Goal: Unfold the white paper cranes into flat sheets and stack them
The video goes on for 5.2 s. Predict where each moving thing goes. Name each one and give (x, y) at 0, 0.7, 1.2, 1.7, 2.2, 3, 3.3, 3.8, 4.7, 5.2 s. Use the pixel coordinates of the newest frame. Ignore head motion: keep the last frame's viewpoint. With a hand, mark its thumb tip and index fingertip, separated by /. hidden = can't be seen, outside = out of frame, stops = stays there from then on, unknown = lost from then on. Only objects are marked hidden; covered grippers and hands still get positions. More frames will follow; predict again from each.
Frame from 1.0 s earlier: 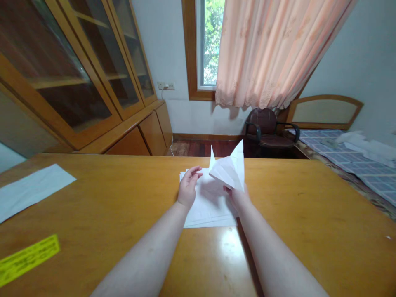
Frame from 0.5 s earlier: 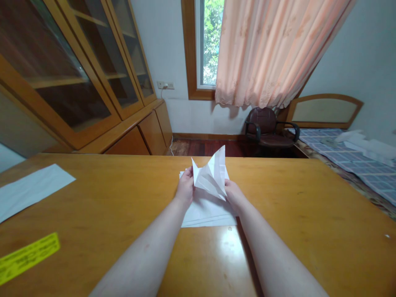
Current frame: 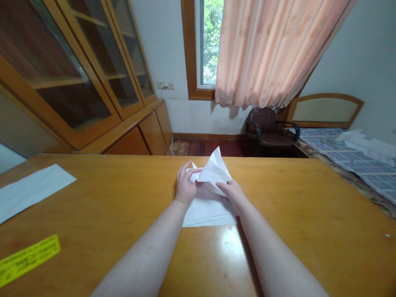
creased white paper sheet: (213, 172) (221, 172) (206, 169) (206, 185) (210, 189) (210, 194) (210, 192) (209, 193) stops
left hand: (201, 178)/(201, 172) (198, 178)/(199, 173) (196, 173)/(190, 172) (187, 172)/(191, 169) (195, 172)/(196, 173) (208, 186)/(204, 174) (212, 192)/(208, 176) (214, 197)/(207, 178) (222, 183)/(216, 173) (197, 182)/(194, 172)
right hand: (216, 184)/(214, 182) (222, 180)/(223, 177) (215, 185)/(218, 188) (237, 177)/(233, 174) (232, 175)/(240, 168) (227, 183)/(225, 180) (227, 183)/(224, 182) (207, 186)/(205, 174) (220, 181)/(223, 171) (200, 190)/(203, 178)

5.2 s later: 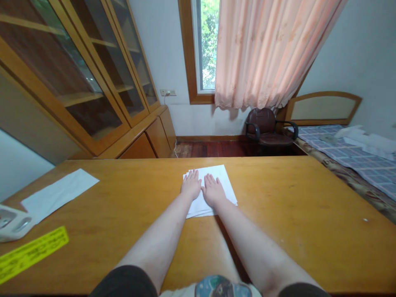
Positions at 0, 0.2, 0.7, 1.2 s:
left hand: (201, 180)/(198, 171) (196, 179)/(192, 171) (217, 192)/(211, 181) (199, 195)/(195, 183)
right hand: (204, 187)/(206, 176) (213, 191)/(216, 179) (218, 191)/(221, 180) (218, 194)/(219, 182)

